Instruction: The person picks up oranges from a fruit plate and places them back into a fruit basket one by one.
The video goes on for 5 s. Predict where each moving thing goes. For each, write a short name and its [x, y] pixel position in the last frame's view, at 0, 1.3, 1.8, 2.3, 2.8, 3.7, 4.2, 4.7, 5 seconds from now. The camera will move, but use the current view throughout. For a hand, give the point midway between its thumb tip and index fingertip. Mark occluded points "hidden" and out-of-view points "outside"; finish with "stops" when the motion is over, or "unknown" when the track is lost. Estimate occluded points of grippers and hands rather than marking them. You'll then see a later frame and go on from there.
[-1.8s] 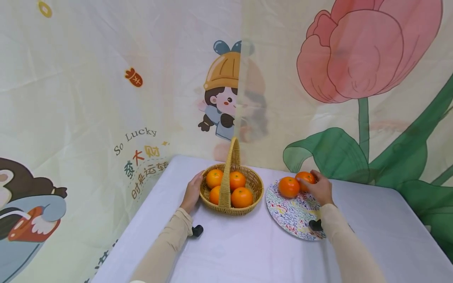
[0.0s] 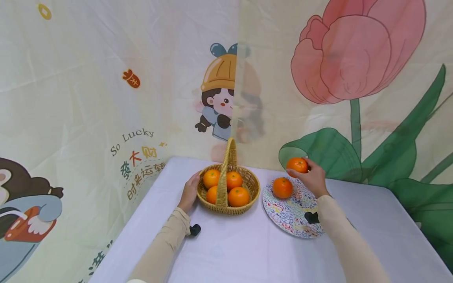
orange: [297, 167] [228, 171] [223, 175] stops
right hand: [296, 163] [224, 169] [218, 174] [219, 174] [218, 174] [236, 165] [262, 165] [280, 176] [280, 179]

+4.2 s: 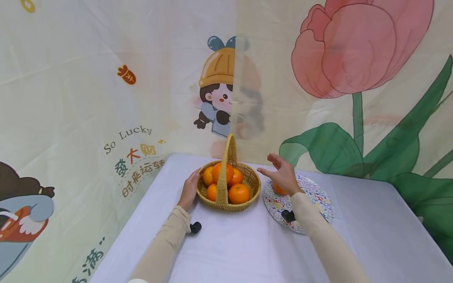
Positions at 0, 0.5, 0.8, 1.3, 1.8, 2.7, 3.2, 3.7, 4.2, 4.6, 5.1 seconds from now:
orange: [281, 186] [283, 184] [284, 184] [283, 184] [283, 183] [276, 172] [262, 167] [254, 169] [250, 171] stops
right hand: [262, 162] [281, 173] [281, 176] [280, 178] [280, 178] [272, 166] [258, 163] [250, 164] [246, 167] stops

